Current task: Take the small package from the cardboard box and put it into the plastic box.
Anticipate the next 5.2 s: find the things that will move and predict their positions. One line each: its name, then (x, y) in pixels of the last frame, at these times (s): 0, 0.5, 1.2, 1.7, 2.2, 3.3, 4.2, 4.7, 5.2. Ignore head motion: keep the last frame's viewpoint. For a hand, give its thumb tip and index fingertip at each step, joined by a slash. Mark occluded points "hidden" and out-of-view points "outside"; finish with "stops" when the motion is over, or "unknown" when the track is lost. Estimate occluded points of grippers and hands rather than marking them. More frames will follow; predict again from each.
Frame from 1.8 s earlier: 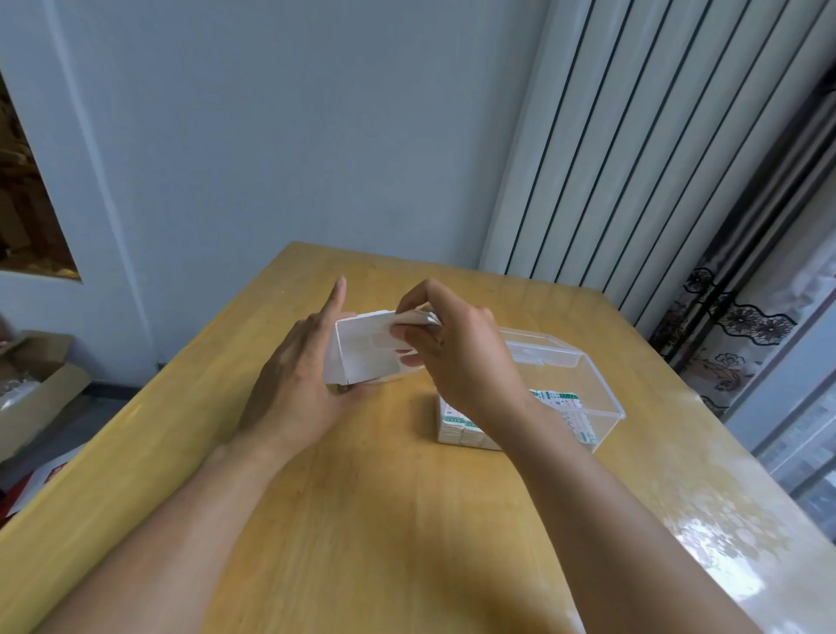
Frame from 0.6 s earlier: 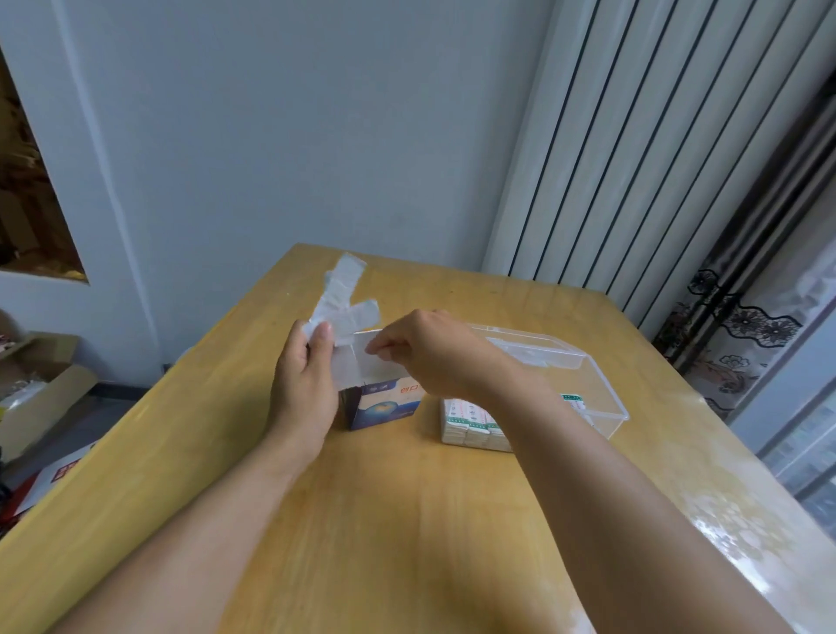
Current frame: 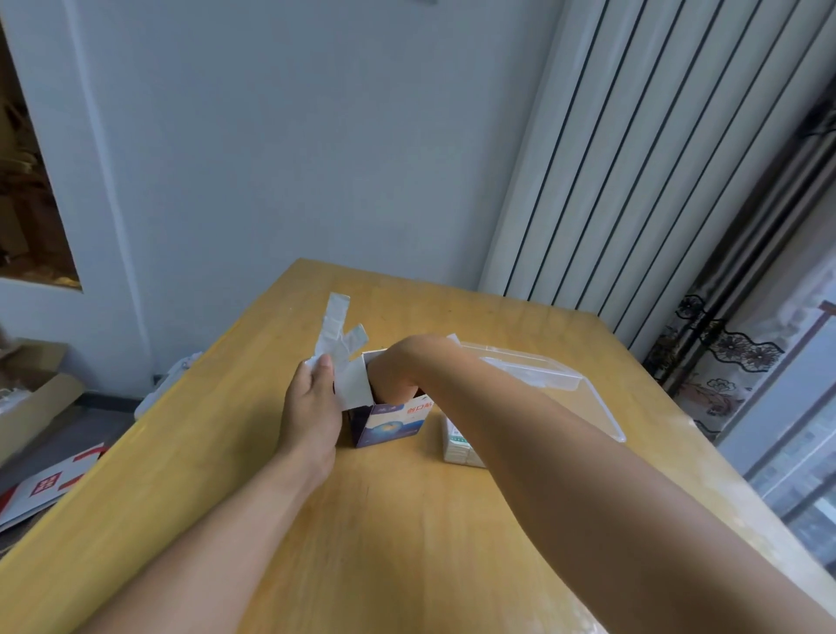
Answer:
bunch of white and green bandage packets: (336, 340) (351, 345) (321, 347) (416, 279) (511, 342) (507, 335) (503, 333) (502, 336) (507, 362)
white and green bandage packet: hidden hidden (392, 369) (483, 320) (545, 340) (535, 351) (526, 357) (505, 354) hidden
left hand: (325, 356)/(345, 363) (335, 358)/(351, 375) (303, 368)/(318, 376) (397, 293)/(392, 329) (510, 333)/(511, 350) (506, 340)/(501, 322) (502, 346)/(504, 337) (515, 331)/(536, 341) (526, 365)/(533, 377)
right hand: (382, 396)/(382, 395) (374, 418)/(378, 419) (399, 351)/(383, 360) (479, 322)/(493, 301) (545, 343)/(551, 327) (528, 349)/(528, 332) (519, 354)/(522, 361) (508, 360)/(535, 350) (531, 332)/(503, 299)

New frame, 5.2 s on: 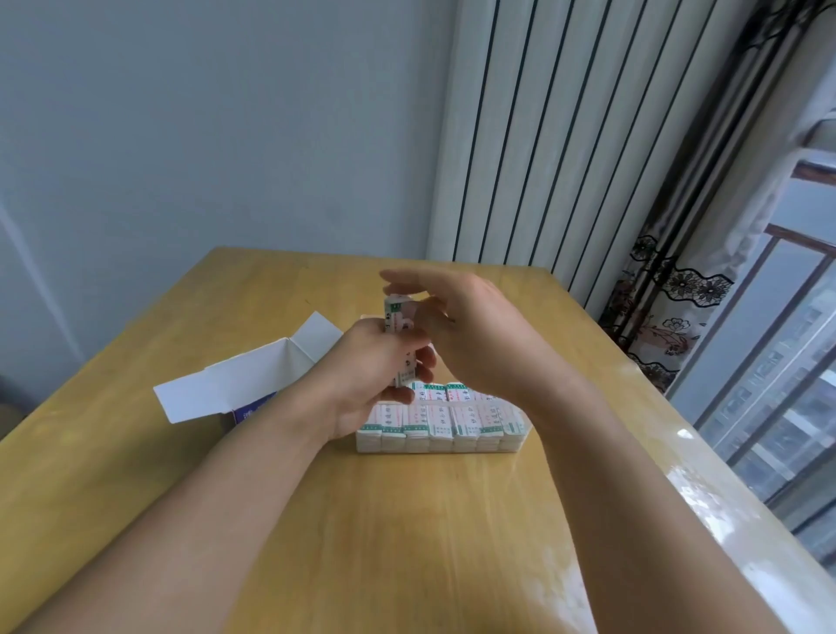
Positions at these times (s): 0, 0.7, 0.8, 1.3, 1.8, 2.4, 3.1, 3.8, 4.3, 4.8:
bunch of white and green bandage packets: (400, 337) (404, 329) (405, 329) (417, 321) (409, 313) (401, 307) (392, 309) (392, 307) (387, 305) (396, 304)
white and green bandage packet: hidden hidden hidden (424, 328) (424, 325) (450, 306) (441, 395) (439, 406) (435, 386) (413, 345)
left hand: (426, 338)/(435, 350) (456, 359)/(439, 351) (454, 358)/(448, 350) (422, 315)/(442, 321) (412, 310)/(436, 316) (397, 306)/(421, 315) (383, 304)/(408, 314) (384, 304)/(407, 313) (379, 303)/(404, 311) (397, 301)/(421, 310)
right hand: (419, 299)/(385, 265) (410, 323)/(391, 293) (413, 319)/(394, 303) (437, 306)/(444, 289) (442, 303)/(444, 296) (466, 286)/(468, 276) (440, 383)/(436, 370) (434, 384)/(429, 375) (451, 361)/(440, 353) (431, 312)/(426, 303)

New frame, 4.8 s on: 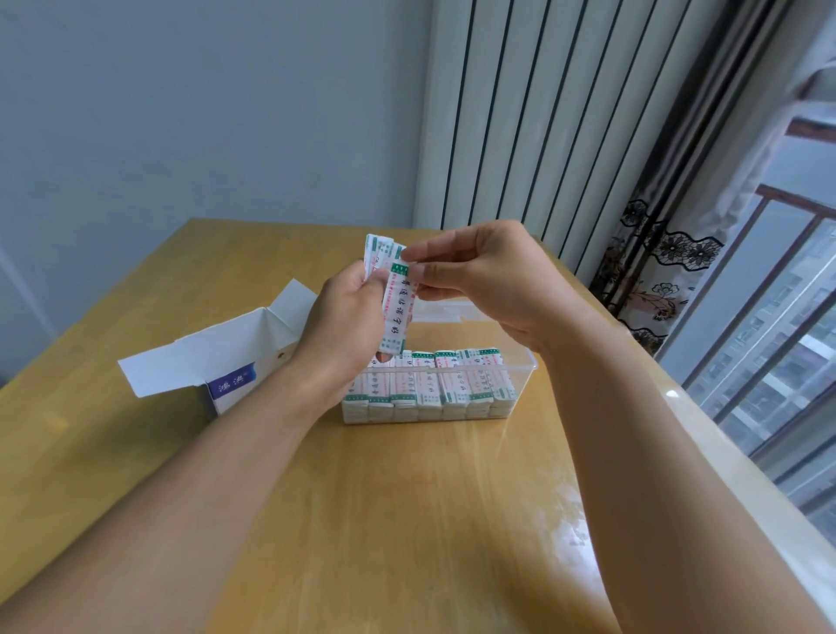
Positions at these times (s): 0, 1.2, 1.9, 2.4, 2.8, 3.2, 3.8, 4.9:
bunch of white and green bandage packets: (379, 267) (359, 251) (362, 261) (380, 274) (386, 278) (362, 263) stops
white and green bandage packet: (397, 309) (440, 336) (424, 357) (399, 298) (403, 300) (428, 347) (428, 369) (411, 372)
left hand: (379, 264)/(406, 273) (348, 255)/(375, 265) (352, 260)/(379, 273) (380, 269)/(406, 276) (387, 273)/(412, 280) (355, 262)/(376, 273) stops
right hand: (415, 273)/(410, 264) (448, 311)/(440, 302) (439, 334)/(425, 322) (425, 272)/(415, 263) (425, 272)/(419, 264) (436, 322)/(431, 314) (435, 347)/(423, 338) (410, 339)/(401, 343)

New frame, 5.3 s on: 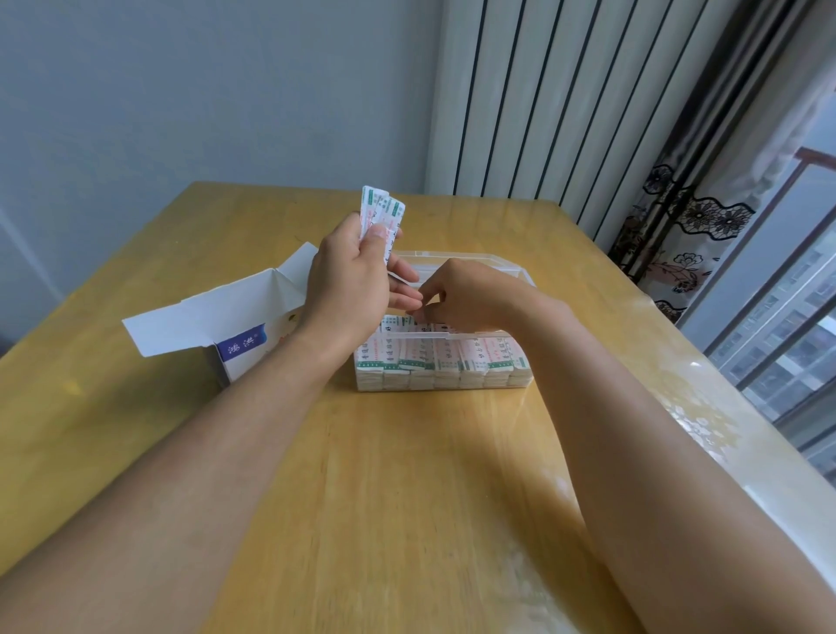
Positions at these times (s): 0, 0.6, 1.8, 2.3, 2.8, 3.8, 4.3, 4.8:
bunch of white and green bandage packets: (380, 224) (380, 224) (371, 221) (372, 220) (409, 232) (427, 252) (409, 303) (375, 324)
left hand: (371, 225)/(395, 236) (369, 223)/(394, 234) (360, 221)/(386, 229) (361, 220)/(388, 230) (402, 225)/(429, 250) (422, 242)/(434, 250) (360, 193)/(381, 199) (349, 183)/(370, 190)
right hand: (416, 310)/(407, 309) (400, 323)/(406, 313) (381, 315)/(391, 330) (392, 301)/(404, 334) (441, 212)/(439, 185) (444, 230)/(440, 213) (415, 287)/(411, 282) (376, 306)/(385, 305)

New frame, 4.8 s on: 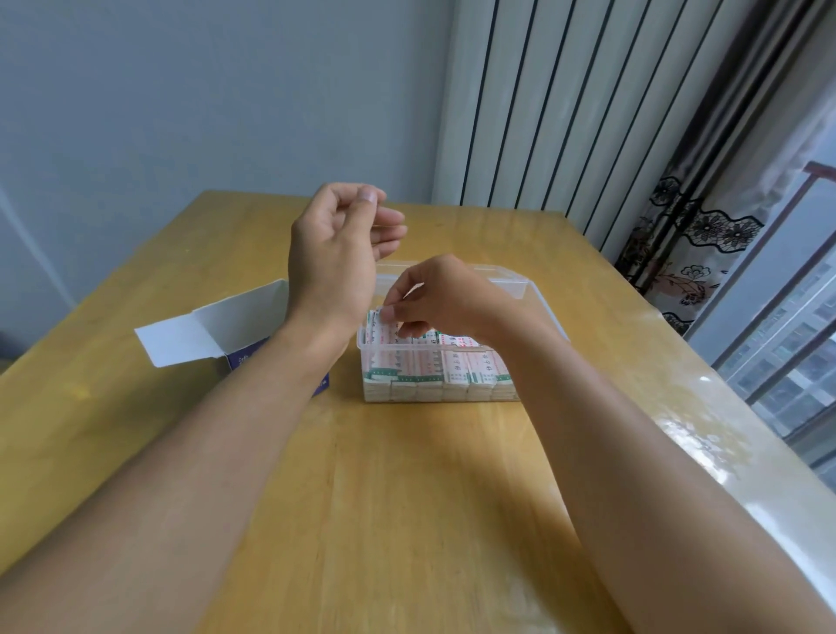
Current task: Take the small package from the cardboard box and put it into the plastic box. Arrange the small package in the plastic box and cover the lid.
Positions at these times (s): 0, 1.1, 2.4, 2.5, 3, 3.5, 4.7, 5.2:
clear plastic box with hinged lid: (452, 348) (452, 348) (452, 348) (452, 348) (452, 348) (452, 348) (498, 343) (492, 342)
bunch of white and green bandage packets: (383, 335) (412, 353) hidden hidden hidden hidden hidden hidden
left hand: (361, 196)/(381, 204) (365, 200)/(385, 210) (415, 253)/(432, 252) (416, 257)/(435, 257) (418, 257)/(434, 263) (414, 273)/(422, 253) (411, 291)/(396, 272) (405, 293)/(389, 275)
right hand: (384, 317)/(393, 316) (399, 324)/(405, 320) (494, 259)/(490, 258) (453, 286)/(451, 306) (421, 309)/(447, 344) (544, 231)/(545, 237) (593, 272)/(589, 252) (488, 327)/(467, 321)

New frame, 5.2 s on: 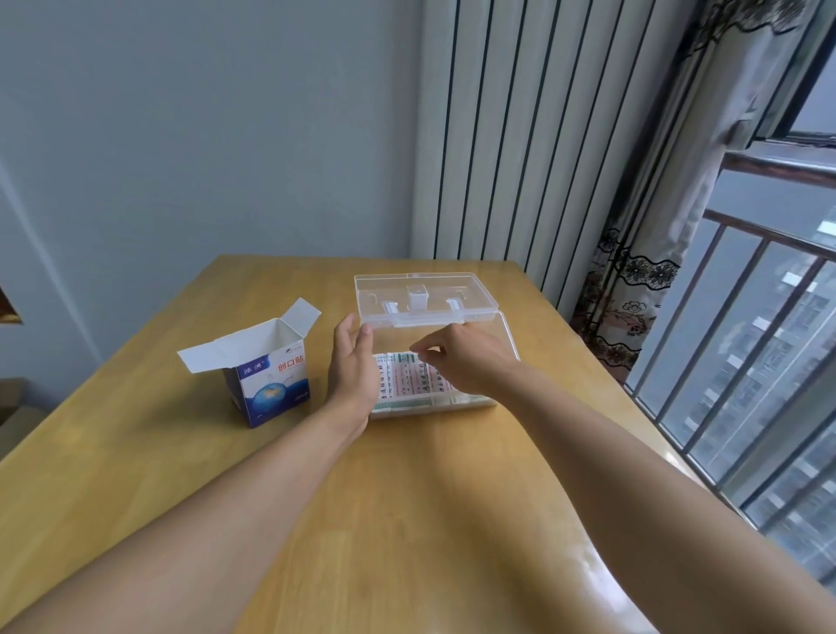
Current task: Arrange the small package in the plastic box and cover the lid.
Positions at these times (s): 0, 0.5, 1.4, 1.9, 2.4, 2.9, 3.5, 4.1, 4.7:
white and green bandage packet: hidden hidden hidden (432, 371) (435, 352) (420, 373) (417, 377) (437, 372) (433, 370)
left hand: (362, 325)/(354, 314) (362, 326)/(354, 314) (362, 327)/(371, 324) (359, 326)/(361, 319) (360, 325)/(369, 316) stops
right hand: (422, 347)/(410, 345) (408, 348)/(397, 339) (433, 356)/(428, 345) (436, 355)/(422, 348) (441, 325)/(435, 330) (425, 349)/(420, 348) (412, 357)/(410, 355) (428, 355)/(430, 353) (432, 373)/(426, 347)

